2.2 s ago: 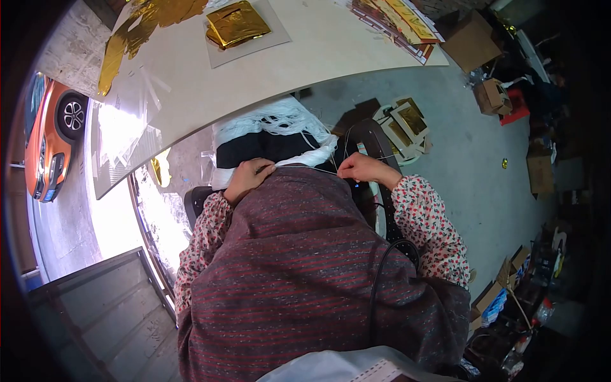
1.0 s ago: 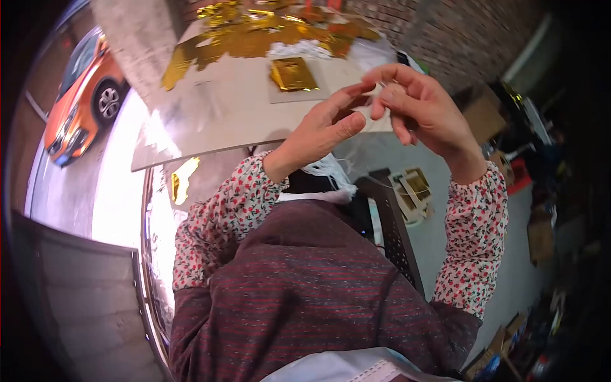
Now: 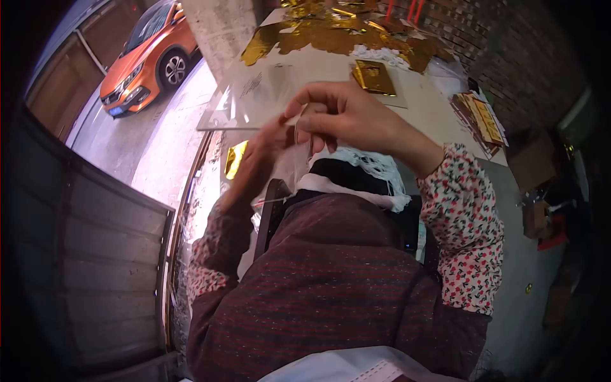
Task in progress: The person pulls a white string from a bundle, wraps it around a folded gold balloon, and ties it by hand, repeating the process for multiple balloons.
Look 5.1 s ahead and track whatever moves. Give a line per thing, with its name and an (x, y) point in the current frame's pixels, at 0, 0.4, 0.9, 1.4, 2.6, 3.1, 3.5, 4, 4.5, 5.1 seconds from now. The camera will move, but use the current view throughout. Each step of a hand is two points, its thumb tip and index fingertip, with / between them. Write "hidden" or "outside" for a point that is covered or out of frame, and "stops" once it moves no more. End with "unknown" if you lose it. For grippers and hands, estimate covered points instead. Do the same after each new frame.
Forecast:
white string: (297, 132) (343, 143) (364, 122) (370, 134) (370, 131) (380, 129) (376, 112) (382, 99) (368, 90) (362, 88)
left hand: (261, 125)/(294, 117) (330, 126)/(329, 138) (362, 138)/(362, 141) (365, 128)/(365, 134) (364, 125)/(367, 132) (375, 122)/(381, 111) (384, 116)/(387, 112) (378, 111)/(379, 104) (368, 90)/(367, 91) (355, 87)/(355, 97)
right hand: (307, 118)/(297, 118) (358, 148)/(351, 148) (375, 123)/(363, 124) (383, 128)/(370, 128) (383, 147)/(367, 129) (386, 141)/(373, 129) (388, 133)/(373, 112) (391, 120)/(380, 106) (377, 100)/(365, 100) (366, 86)/(370, 82)

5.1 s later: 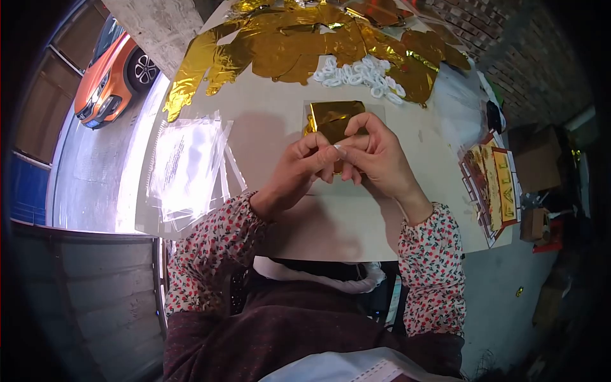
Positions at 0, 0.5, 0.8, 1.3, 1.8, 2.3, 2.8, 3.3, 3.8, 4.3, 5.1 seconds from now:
white string: (338, 149) (330, 161) (324, 150) (340, 62) hidden hidden hidden hidden hidden hidden hidden
white string: hidden hidden hidden hidden hidden hidden (397, 271) (462, 305) (429, 307) (389, 292) (564, 320)
left hand: (330, 148)/(330, 157) (331, 143)/(337, 159) (322, 135)/(323, 144) (339, 68)/(336, 61) (313, 186)/(324, 174) (315, 273)/(318, 268) (318, 277)/(320, 273) (319, 277)/(320, 273) (319, 278)/(320, 274) (317, 277)/(318, 273) (329, 278)/(332, 272)
right hand: (343, 148)/(347, 141) (336, 155)/(336, 139) (336, 146)/(338, 124) (404, 99)/(406, 88) (417, 110)/(420, 97) (368, 274)/(371, 270) (414, 278)/(413, 280) (516, 334)/(514, 336) (477, 307)/(479, 305) (397, 287)/(395, 289) unknown

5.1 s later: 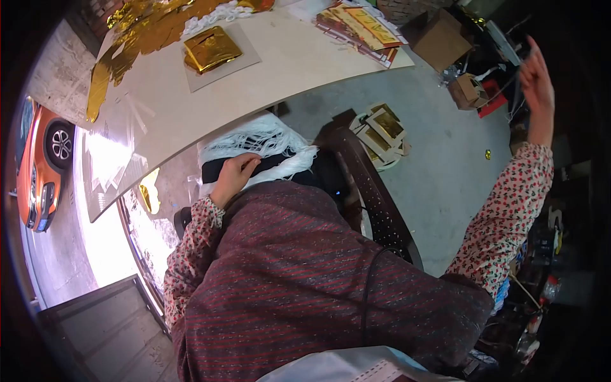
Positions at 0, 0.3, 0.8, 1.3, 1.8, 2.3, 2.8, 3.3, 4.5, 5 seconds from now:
white string: (518, 81) (464, 7) (155, 5) (115, 86) (153, 151) (188, 61) (189, 94) (192, 128) (221, 112) (223, 65)
left hand: (257, 162)/(258, 158) (261, 101)/(265, 79) (139, 57)/(202, 22) (60, 79)/(83, 72) (85, 60)/(114, 49) (187, 139)/(206, 139) (75, 184)/(82, 162) (175, 107)/(205, 139) (209, 106)/(209, 105) (212, 93)/(223, 100)
right hand: (533, 54)/(527, 39) (475, 15)/outside (93, 79)/outside (199, 59)/(171, 43) (99, 58)/(109, 77) outside (133, 60)/(142, 76) (194, 98)/(193, 102) (232, 105)/(225, 117) (225, 69)/(217, 77)

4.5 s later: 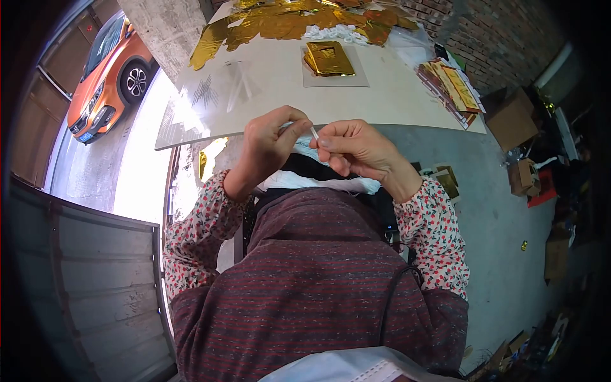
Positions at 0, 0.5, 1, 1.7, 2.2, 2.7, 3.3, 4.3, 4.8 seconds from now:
white string: (313, 132) (326, 99) (332, 97) (336, 121) (341, 105) (334, 89) (328, 60) (304, 72) (307, 73)
left hand: (305, 124)/(305, 122) (311, 116)/(317, 123) (328, 120)/(332, 132) (328, 110)/(334, 116) (335, 107)/(344, 111) (327, 81)/(345, 93) (317, 80)/(317, 76) (307, 75)/(302, 66) (306, 72)/(301, 63)
right hand: (324, 131)/(315, 137) (327, 104)/(319, 106) (337, 98)/(326, 100) (345, 120)/(330, 114) (349, 120)/(341, 107) (338, 92)/(329, 90) (333, 65)/(324, 57) (312, 69)/(301, 70) (313, 65)/(317, 63)

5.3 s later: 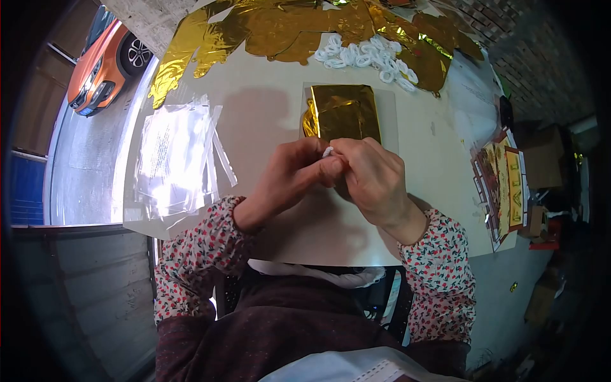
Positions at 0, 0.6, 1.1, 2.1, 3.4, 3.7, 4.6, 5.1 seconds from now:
white string: (328, 152) (337, 150) (397, 79) hidden hidden hidden hidden hidden
white string: hidden hidden hidden hidden (361, 247) (380, 253) (445, 267) (423, 299)
left hand: (336, 159)/(335, 162) (327, 148)/(330, 150) (330, 152)/(334, 131) (323, 177)/(331, 165) (311, 237)/(319, 217) stops
right hand: (341, 166)/(339, 147) (340, 141)/(340, 140) (396, 89)/(398, 87) (375, 273)/(373, 265) (373, 251)/(373, 251) (388, 256)/(386, 253) (499, 284)/(497, 280) (491, 305)/(489, 298)

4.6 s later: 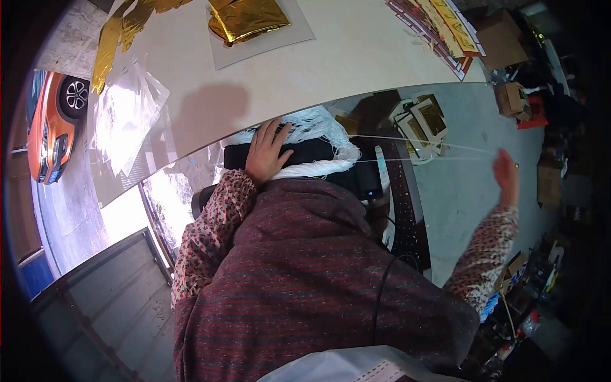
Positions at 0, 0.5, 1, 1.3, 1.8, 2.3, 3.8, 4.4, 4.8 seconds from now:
white string: (444, 151) (435, 190) (384, 140) (516, 157) (492, 121) (171, 143) (222, 3) (217, 7) outside
right hand: (506, 155)/(503, 152) (506, 179)/(502, 173) (415, 141)/(412, 142) (554, 171)/(554, 162) (527, 134)/(502, 124) (165, 60)/(166, 63) outside/(229, 0) outside/(216, 10) outside

